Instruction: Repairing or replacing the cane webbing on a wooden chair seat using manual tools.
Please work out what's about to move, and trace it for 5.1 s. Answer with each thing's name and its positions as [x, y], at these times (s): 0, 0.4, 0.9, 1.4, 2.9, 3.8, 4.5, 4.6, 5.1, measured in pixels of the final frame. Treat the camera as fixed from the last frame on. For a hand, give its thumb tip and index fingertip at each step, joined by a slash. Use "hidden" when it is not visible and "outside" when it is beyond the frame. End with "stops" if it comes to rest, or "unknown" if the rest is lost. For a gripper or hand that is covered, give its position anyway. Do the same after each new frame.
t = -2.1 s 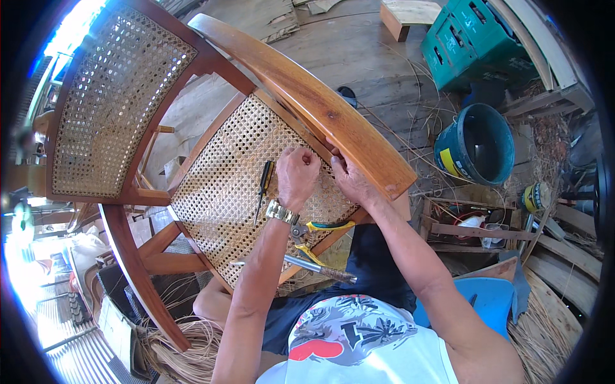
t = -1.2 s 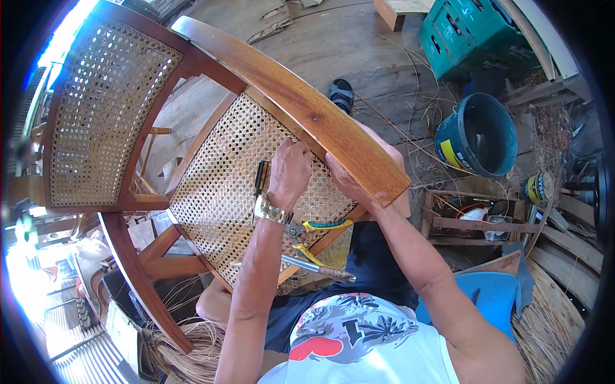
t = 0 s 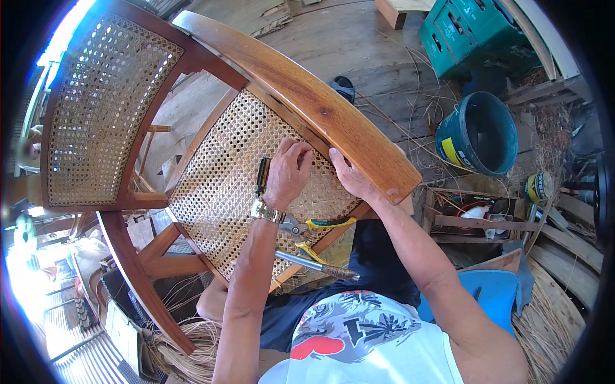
left hand: [310, 156]/[309, 152] [313, 151]/[309, 150] [315, 146]/[311, 145] [309, 151]/[308, 145] [312, 154]/[311, 148] [317, 142]/[312, 140] [315, 149]/[308, 146] [316, 148]/[309, 145] [312, 150]/[299, 150]
right hand: [334, 149]/[329, 144] [335, 147]/[332, 139] [332, 150]/[334, 140] [333, 150]/[337, 138] [333, 151]/[337, 136] [339, 142]/[338, 133] [337, 142]/[336, 137] [337, 142]/[336, 137] [354, 147]/[353, 134]

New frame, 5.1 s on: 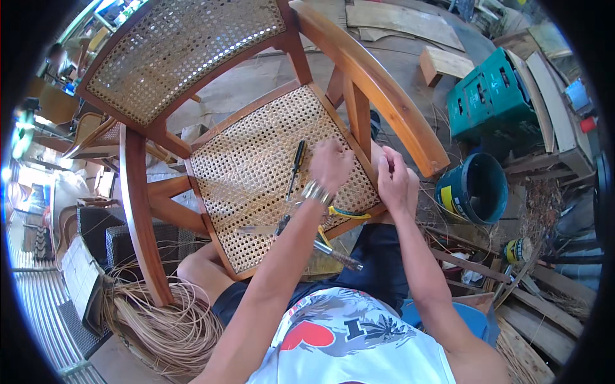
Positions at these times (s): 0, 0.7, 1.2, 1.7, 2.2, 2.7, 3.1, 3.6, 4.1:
black and yellow screwdriver: [296, 166] [388, 192] [380, 155] [378, 154] [367, 136] [355, 134] [355, 124] [353, 129] [358, 129]
metal-shafted hammer: [323, 248] [323, 248] [323, 248] [323, 248] [323, 248] [323, 248] [313, 239] [382, 182] [372, 150]
left hand: [348, 153]/[336, 149] [370, 204]/[377, 188] [352, 154]/[348, 155] [351, 154]/[348, 153] [352, 152]/[349, 153] [348, 156]/[343, 120] [363, 140]/[361, 133] stops
right hand: [385, 158]/[385, 150] [378, 192]/[375, 186] [371, 154]/[376, 152] [367, 152]/[373, 148] [357, 144]/[366, 138] [357, 194]/[369, 176] [331, 257]/[340, 247] [394, 218]/[401, 196] [389, 183]/[396, 150]

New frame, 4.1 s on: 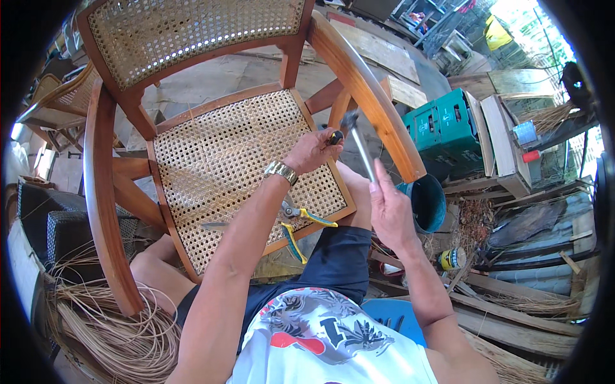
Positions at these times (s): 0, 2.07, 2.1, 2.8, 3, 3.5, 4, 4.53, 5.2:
black and yellow screwdriver: [333, 138] [335, 141] [335, 141] [342, 142] [340, 141] [332, 138] [295, 132] [304, 133] [308, 133]
metal-shafted hammer: [365, 156] [370, 175] [371, 173] [385, 187] [390, 214] [374, 221] stops
left hand: [340, 150]/[338, 146] [338, 153]/[341, 142] [337, 153]/[339, 144] [345, 151]/[338, 140] [343, 148]/[333, 136] [341, 149]/[326, 141] [305, 128]/[296, 131] [314, 134]/[306, 135] [319, 137]/[311, 133]
right hand: [374, 186]/[380, 159] [377, 213]/[384, 187] [377, 210]/[383, 183] [390, 223]/[397, 201] [391, 248]/[398, 229] [376, 253]/[383, 234] [375, 253]/[382, 232] [374, 252]/[381, 232] [371, 251]/[377, 231]

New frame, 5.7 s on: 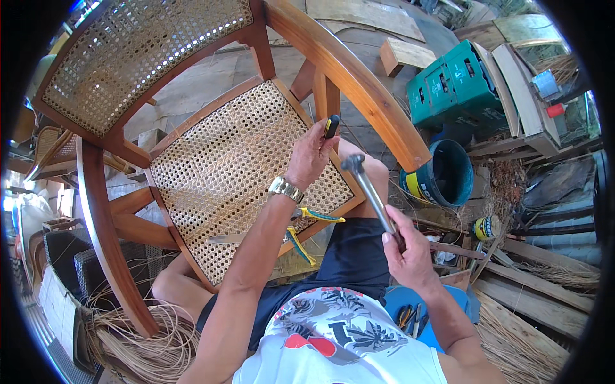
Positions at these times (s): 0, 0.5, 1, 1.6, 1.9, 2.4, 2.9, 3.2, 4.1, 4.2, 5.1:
metal-shafted hammer: [372, 198] [357, 155] [368, 150] [396, 207] [393, 222] [390, 221] [393, 221] [392, 222] [399, 212] [414, 217] [405, 268]
left hand: [337, 139]/[329, 125] [333, 143]/[328, 130] [334, 145]/[328, 132] [305, 141]/[290, 112] [305, 132]/[302, 111] [344, 202]/[332, 173] [315, 155]/[311, 150] [318, 138]/[318, 134] [213, 160]/[191, 150] [216, 168]/[195, 159] [268, 189]/[266, 172]
right hand: [386, 236]/[389, 207] [376, 192]/[377, 160] [380, 197]/[383, 168] [402, 241]/[408, 218] [399, 250]/[403, 232] [395, 249]/[400, 231] [398, 248]/[403, 231] [397, 251]/[402, 233] [401, 238]/[405, 224] [408, 242]/[410, 236] [407, 282]/[411, 283]

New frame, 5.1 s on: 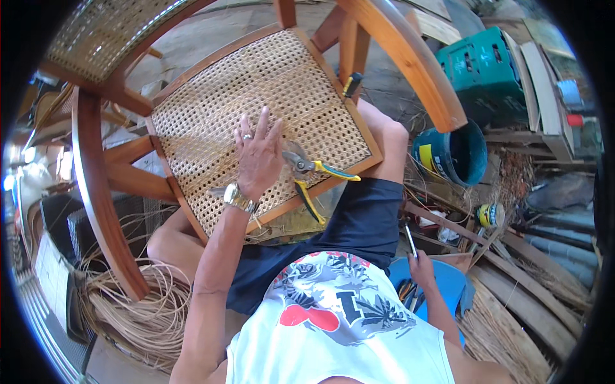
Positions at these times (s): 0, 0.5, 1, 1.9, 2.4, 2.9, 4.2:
metal-shafted hammer: [410, 240] [410, 248] [405, 249] [416, 216] [382, 105] [388, 103] [416, 207]
left hand: [279, 140]/[278, 121] [300, 140]/[290, 118] [347, 145]/[332, 115] [325, 115]/[309, 90] [356, 96]/[355, 85] [361, 97]/[359, 84] [340, 107]/[342, 97]
right hand: [411, 255]/[414, 256] [409, 261]/[413, 263] [404, 263]/[407, 267] [409, 238]/[413, 236] [400, 148]/[403, 113] [406, 146]/[407, 119] [411, 222]/[408, 231]

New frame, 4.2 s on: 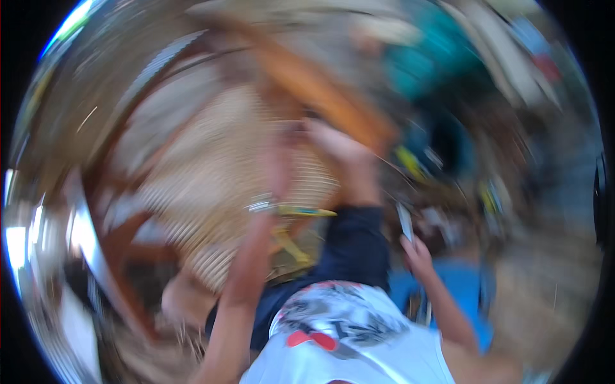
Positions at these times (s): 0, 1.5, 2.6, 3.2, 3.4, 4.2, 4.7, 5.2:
metal-shafted hammer: [406, 223] [450, 306] hidden hidden hidden hidden hidden hidden
yellow and green pruning shears: [286, 222] [286, 222] [286, 222] [286, 222] [282, 213] [439, 239] [441, 274] hidden
left hand: [301, 151]/[301, 140] [304, 131]/[288, 122] [332, 255]/[322, 230] [230, 269]/[216, 259] [249, 278]/[231, 266] [229, 249]/[212, 237] [315, 247]/[304, 216] [328, 238]/[324, 204]
right hand: [403, 239]/[403, 247] [438, 319]/[444, 321] [434, 263]/[440, 259] [297, 238]/[299, 194] [292, 246]/[287, 205] [433, 247]/[442, 233] [432, 278]/[449, 268] [414, 248]/[431, 236]

